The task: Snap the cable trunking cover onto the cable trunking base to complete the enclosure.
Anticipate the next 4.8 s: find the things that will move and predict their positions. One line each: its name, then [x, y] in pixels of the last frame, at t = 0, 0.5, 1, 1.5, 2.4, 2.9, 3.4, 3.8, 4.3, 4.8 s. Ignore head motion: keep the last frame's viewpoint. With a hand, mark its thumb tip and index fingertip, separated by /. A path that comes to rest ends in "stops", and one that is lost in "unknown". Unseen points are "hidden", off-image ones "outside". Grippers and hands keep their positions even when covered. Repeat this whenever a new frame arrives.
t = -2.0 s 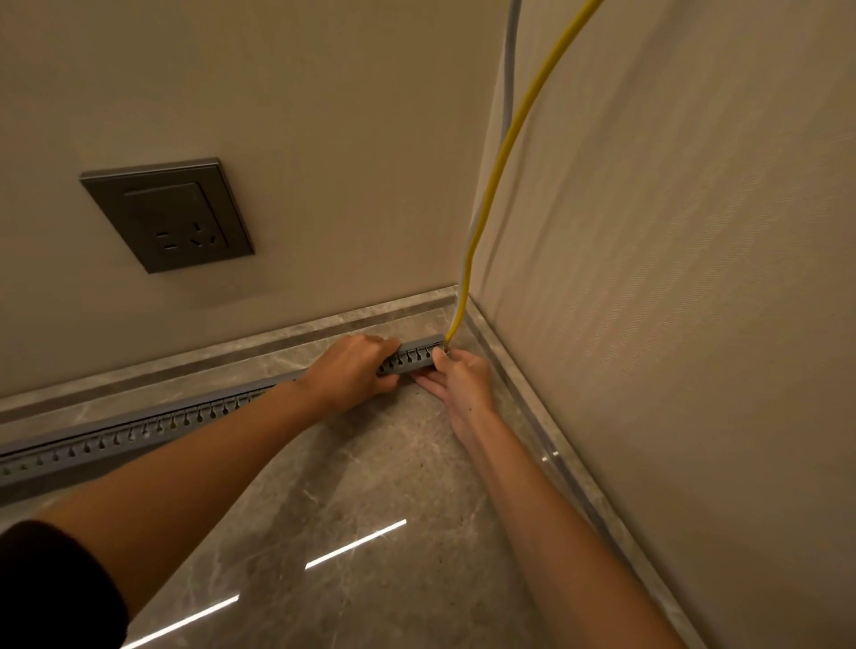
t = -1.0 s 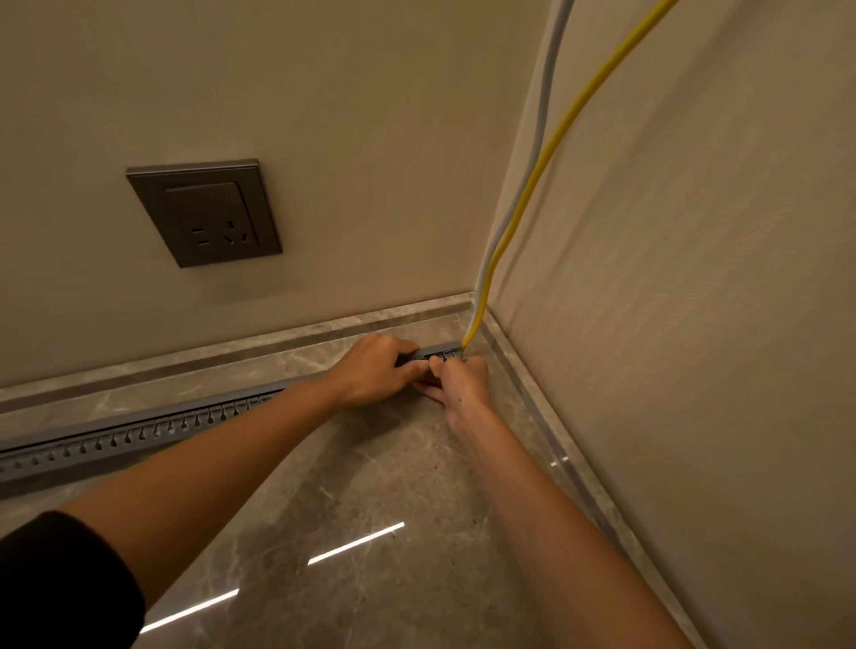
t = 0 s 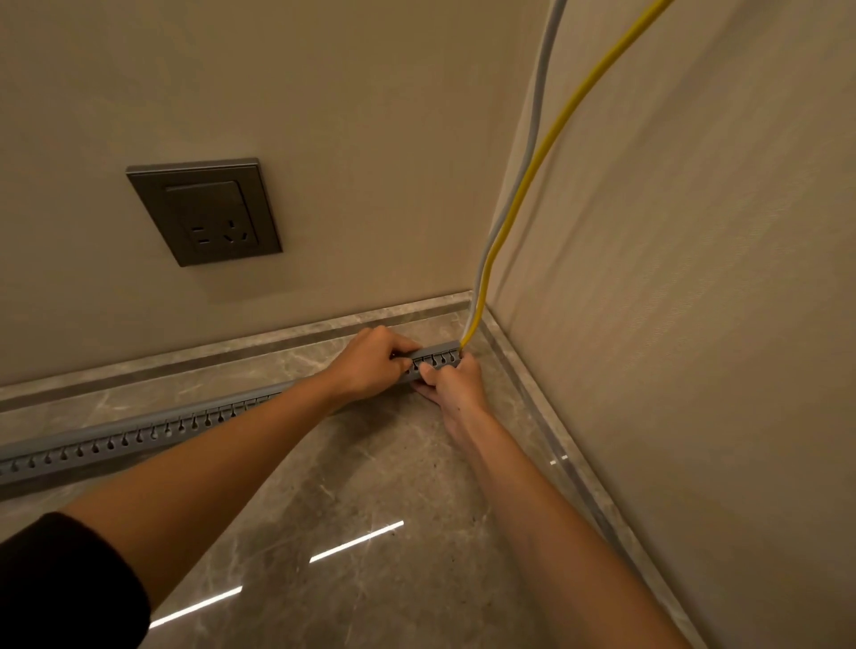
grey trunking cover: [221, 403] [188, 406] [181, 408] [223, 400] [229, 408] [203, 410] [225, 403] [235, 399] [240, 402] [239, 409]
grey slotted trunking base: [211, 420] [155, 428] [149, 432] [216, 418] [229, 427] [189, 432] [215, 424] [231, 418] [239, 419] [238, 428]
left hand: [403, 360]/[429, 353] [413, 357]/[427, 351] [410, 381]/[427, 358] [400, 375]/[414, 349] [385, 424]/[409, 372] [399, 369]/[399, 348] [437, 364]/[446, 362] [434, 349]/[437, 346] [431, 367]/[433, 346] [424, 385]/[429, 355]
right hand: [419, 370]/[433, 348] [417, 366]/[435, 345] [419, 371]/[433, 348] [419, 370]/[433, 348] [443, 378]/[436, 355] [443, 374]/[438, 354] [449, 362]/[434, 349] [448, 355]/[436, 350] [445, 359]/[433, 351] [446, 346]/[437, 352]

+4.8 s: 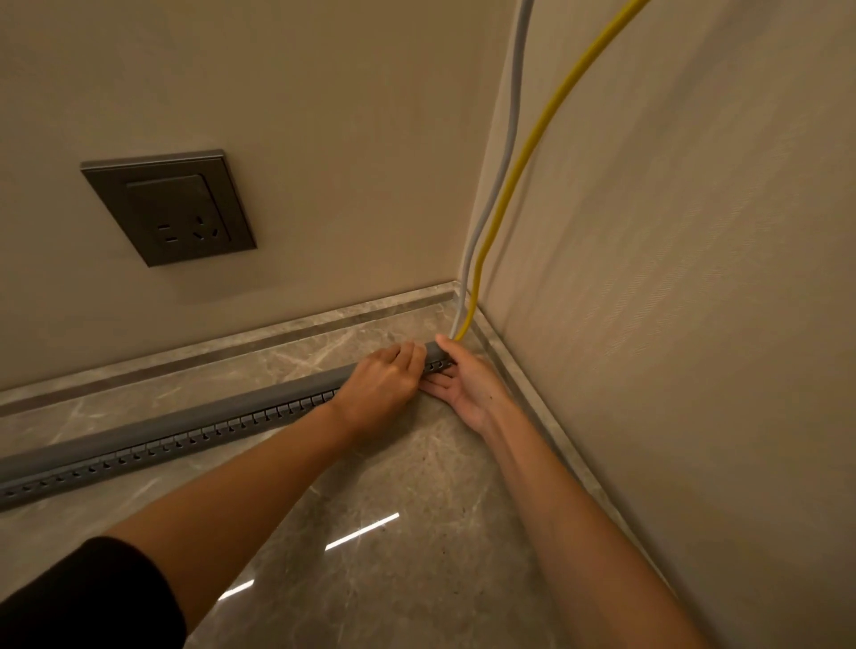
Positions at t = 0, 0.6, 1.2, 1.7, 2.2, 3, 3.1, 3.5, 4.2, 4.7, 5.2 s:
grey trunking cover: [221, 411] [176, 406] [171, 410] [201, 400] [207, 399] [219, 396] stops
grey slotted trunking base: [221, 431] [122, 444] [112, 451] [202, 425] [208, 423] [219, 417] [220, 417] [222, 416] [218, 422] [212, 416] [218, 419]
left hand: [410, 378]/[415, 348] [409, 342]/[386, 361] [411, 351]/[400, 362] [397, 350]/[397, 330] [407, 350]/[404, 334] [409, 345]/[405, 330] [408, 346]/[405, 330] [408, 341]/[405, 332] [397, 367]/[398, 361] [409, 347]/[404, 337] [401, 376]/[397, 351]
right hand: [431, 338]/[422, 345] [424, 332]/[418, 331] [426, 338]/[424, 333] [422, 332]/[424, 333] [422, 331]/[421, 335] [425, 350]/[413, 341] [422, 351]/[414, 340] [421, 351]/[414, 343] [424, 360]/[415, 344] [431, 354]/[418, 346] [428, 354]/[416, 342]

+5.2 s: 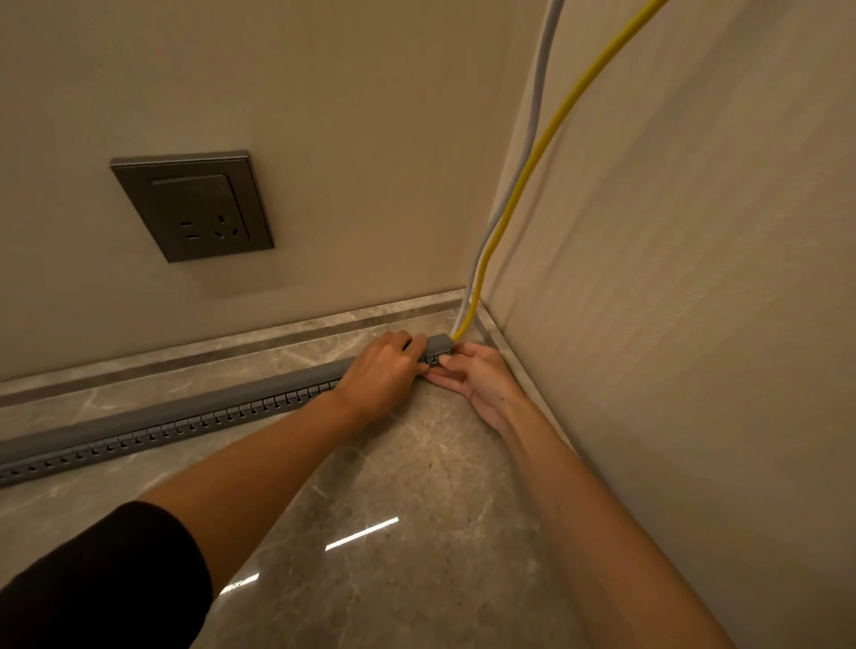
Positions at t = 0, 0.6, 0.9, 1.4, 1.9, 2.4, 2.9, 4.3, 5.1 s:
grey trunking cover: [227, 396] [202, 401] [207, 403] [210, 401] [210, 399] [212, 402] [214, 403] [191, 404] [197, 387]
grey slotted trunking base: [227, 416] [202, 422] [200, 423] [210, 422] [196, 421] [212, 422] [214, 423] [191, 424] [198, 409]
left hand: [410, 381]/[407, 356] [394, 362]/[393, 356] [397, 361]/[402, 355] [400, 361]/[403, 351] [404, 355]/[409, 346] [406, 357]/[405, 339] [377, 396]/[385, 364] [366, 366]/[367, 355] [373, 353]/[375, 331]
right hand: [438, 360]/[427, 347] [427, 367]/[431, 343] [415, 372]/[425, 348] [418, 365]/[427, 349] [418, 366]/[429, 351] [417, 365]/[431, 347] [416, 365]/[427, 347] [401, 374]/[428, 344] [392, 359]/[393, 339]

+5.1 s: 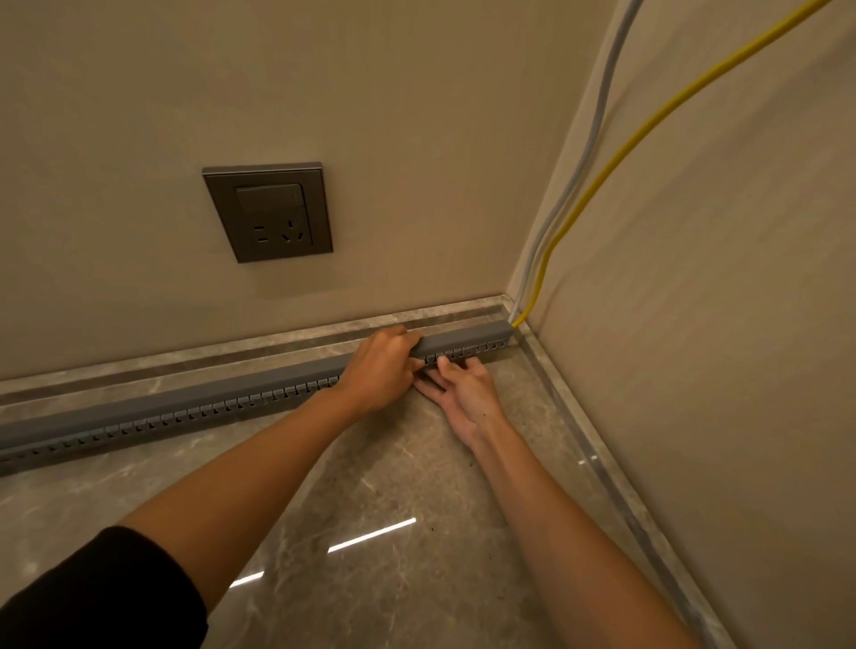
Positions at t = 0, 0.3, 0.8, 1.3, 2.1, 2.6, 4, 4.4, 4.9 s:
grey trunking cover: [254, 380] [257, 381] [194, 394] [28, 432] outside outside outside outside outside
grey slotted trunking base: [254, 400] [257, 401] [196, 414] [29, 455] outside outside outside outside outside
left hand: [417, 355]/[418, 334] [398, 387]/[405, 354] [338, 380]/[355, 336] [162, 413]/[161, 393] outside outside outside outside outside
right hand: [434, 361]/[434, 342] [433, 363]/[432, 353] [421, 372]/[412, 370] [240, 395]/[235, 364] [20, 438]/[27, 411] outside outside outside outside

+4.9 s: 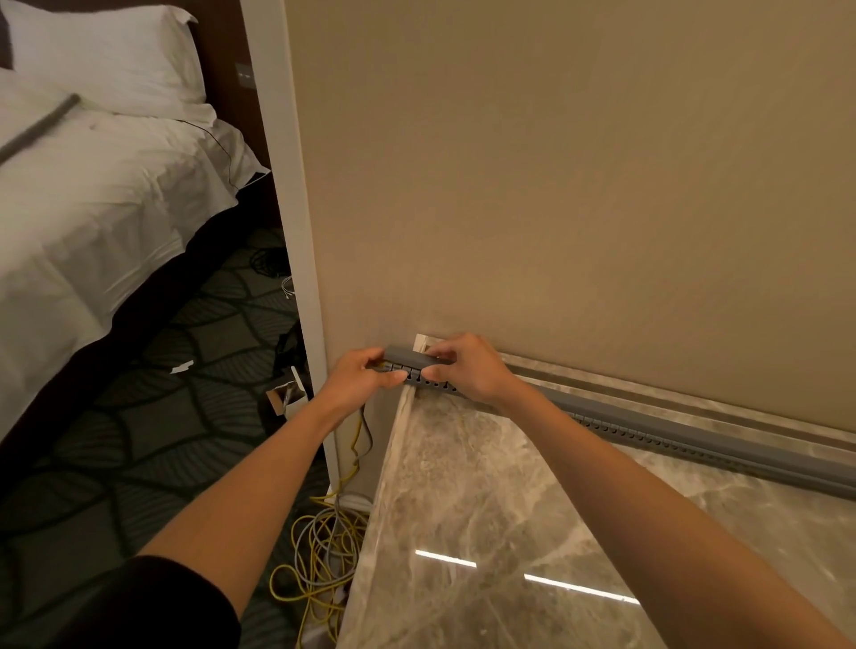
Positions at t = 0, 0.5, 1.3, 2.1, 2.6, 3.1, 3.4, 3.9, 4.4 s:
grey trunking cover: [629, 420] [633, 421] [643, 419] [645, 421] [644, 423] [646, 425] [644, 424] [642, 420] [627, 417]
grey slotted trunking base: [629, 438] [639, 440] [656, 442] [659, 443] [658, 445] [660, 446] [658, 447] [675, 448] [627, 437]
left hand: [407, 371]/[413, 354] [409, 370]/[410, 351] [411, 365]/[415, 350] [404, 373]/[409, 354] [409, 374]/[411, 358] [408, 353]/[416, 366] [416, 347]/[411, 366] [421, 352]/[412, 370] [413, 358]/[407, 370]
right hand: [422, 370]/[421, 367] [426, 369]/[430, 360] [432, 361]/[438, 360] [432, 370]/[438, 354] [432, 368]/[440, 354] [433, 372]/[438, 358] [431, 375]/[437, 359] [429, 377]/[445, 365] [434, 384]/[432, 345]

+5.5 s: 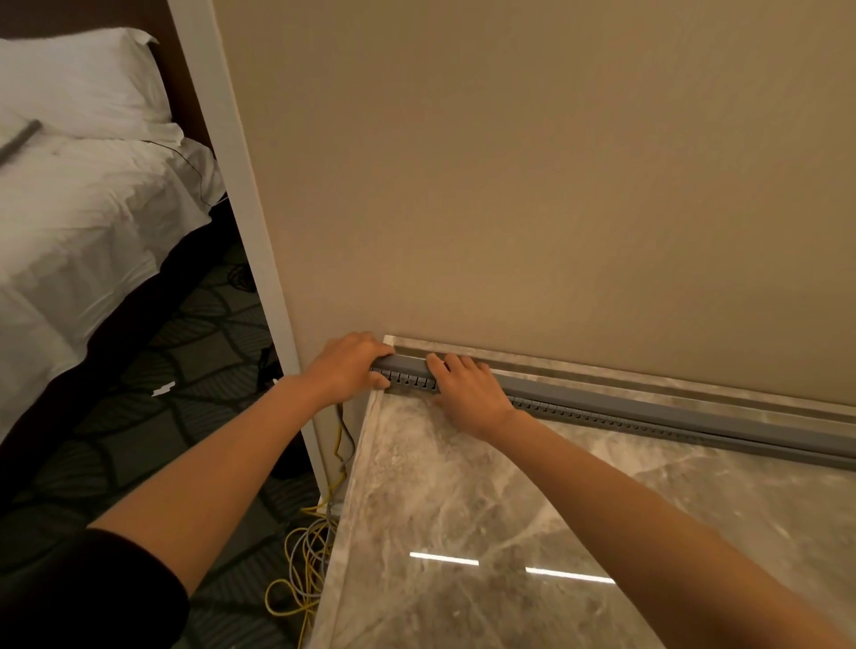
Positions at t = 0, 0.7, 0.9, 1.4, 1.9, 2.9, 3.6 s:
grey trunking cover: [615, 407] [636, 399] [642, 402] [601, 390] [754, 425] [778, 413] [762, 407]
grey slotted trunking base: [615, 424] [635, 415] [640, 417] [597, 408] [751, 440] [776, 427] [761, 421]
left hand: [391, 378]/[394, 359] [390, 355]/[390, 334] [424, 363]/[421, 341] [517, 382]/[509, 362] [736, 431]/[718, 409] [760, 421]/[751, 403] [743, 410]/[740, 392]
right hand: [438, 390]/[430, 350] [481, 380]/[483, 350] [486, 382]/[487, 355] [619, 413]/[616, 380] [827, 459]/[804, 417] outside outside

